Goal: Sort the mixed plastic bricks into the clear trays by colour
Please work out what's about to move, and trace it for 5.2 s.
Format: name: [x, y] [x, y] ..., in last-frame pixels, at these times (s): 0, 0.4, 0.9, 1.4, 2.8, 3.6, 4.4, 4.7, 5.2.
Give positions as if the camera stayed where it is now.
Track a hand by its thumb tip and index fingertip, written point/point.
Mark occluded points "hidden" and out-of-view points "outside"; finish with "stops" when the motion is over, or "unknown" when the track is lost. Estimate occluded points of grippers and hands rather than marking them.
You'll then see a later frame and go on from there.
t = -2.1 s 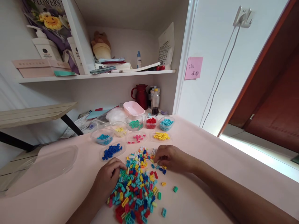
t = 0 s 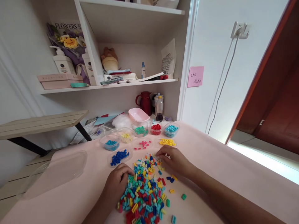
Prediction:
left hand: [128, 173]/[136, 178] [128, 172]/[135, 178] [128, 173]/[134, 179] [128, 173]/[135, 177] [123, 178]/[134, 177] [127, 173]/[134, 178] stops
right hand: [162, 156]/[156, 157] [159, 163]/[155, 162] [157, 167]/[155, 163] [158, 158]/[156, 160] [122, 132]/[123, 134] [163, 163]/[158, 163] [163, 175]/[158, 171] [164, 176]/[160, 172] [160, 172]/[158, 172]

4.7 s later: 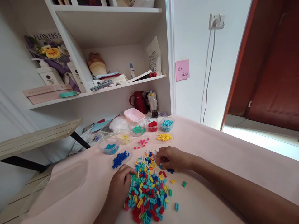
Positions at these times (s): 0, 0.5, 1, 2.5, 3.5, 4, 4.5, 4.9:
right hand: [164, 170]/[160, 167] [160, 166]/[158, 167] [160, 170]/[155, 167] [161, 164]/[158, 163] [163, 166]/[160, 165] [164, 170]/[163, 168] stops

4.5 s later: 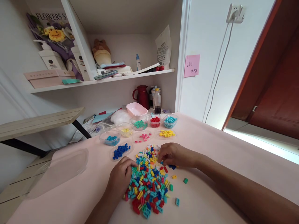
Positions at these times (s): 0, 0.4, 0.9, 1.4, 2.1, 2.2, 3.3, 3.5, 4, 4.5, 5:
right hand: [165, 165]/[160, 164] [164, 164]/[160, 163] [155, 156]/[153, 156] [115, 132]/[111, 129] [159, 146]/[152, 147] [158, 148]/[150, 149] [153, 152]/[146, 153] [157, 142]/[150, 138] [149, 161]/[141, 155] [147, 165]/[139, 156] [152, 148]/[147, 147]

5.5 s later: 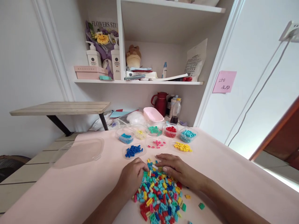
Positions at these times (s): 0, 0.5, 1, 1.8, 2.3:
small light blue brick: hidden [157, 159] [158, 159] [182, 129] hidden
right hand: [164, 170]/[155, 166] [164, 167]/[156, 162] [164, 169]/[155, 161] [185, 141]/[179, 130] [208, 133]/[200, 129]

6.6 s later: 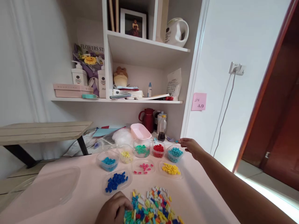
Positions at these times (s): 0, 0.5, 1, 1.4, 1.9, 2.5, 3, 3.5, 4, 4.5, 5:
pile of mixed plastic bricks: [152, 212] [152, 212] [152, 212] [152, 212] [152, 212] [152, 212] outside outside outside outside outside
left hand: [125, 204]/[131, 214] [121, 211]/[133, 213] [119, 212]/[131, 214] [122, 206]/[135, 207] [133, 213]/[144, 207] [127, 205]/[133, 192] [136, 213]/[143, 203] outside/[149, 208] outside/[148, 208] outside/[152, 217] outside/[149, 206]
right hand: [178, 141]/[177, 143] [131, 152]/[132, 152] [126, 153]/[125, 155] [165, 184]/[163, 188] [165, 197]/[160, 195] [159, 205]/[151, 186] [163, 203]/[152, 194] outside/[159, 203] outside/[155, 195] outside/[147, 214] outside/[143, 213]

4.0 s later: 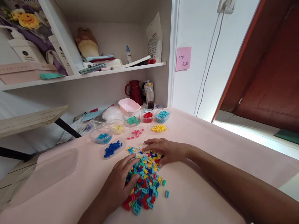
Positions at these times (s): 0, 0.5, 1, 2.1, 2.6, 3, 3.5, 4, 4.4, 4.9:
left hand: [136, 175]/[140, 159] [140, 179]/[143, 163] [139, 178]/[139, 158] [141, 176]/[144, 165] stops
right hand: [159, 169]/[144, 150] [169, 206]/[137, 162] [154, 190]/[134, 163] [156, 160]/[151, 159] [161, 165]/[149, 159] [161, 166]/[149, 161] [159, 167]/[147, 159] [158, 165]/[152, 164] [159, 161]/[153, 158] [162, 155]/[154, 158]

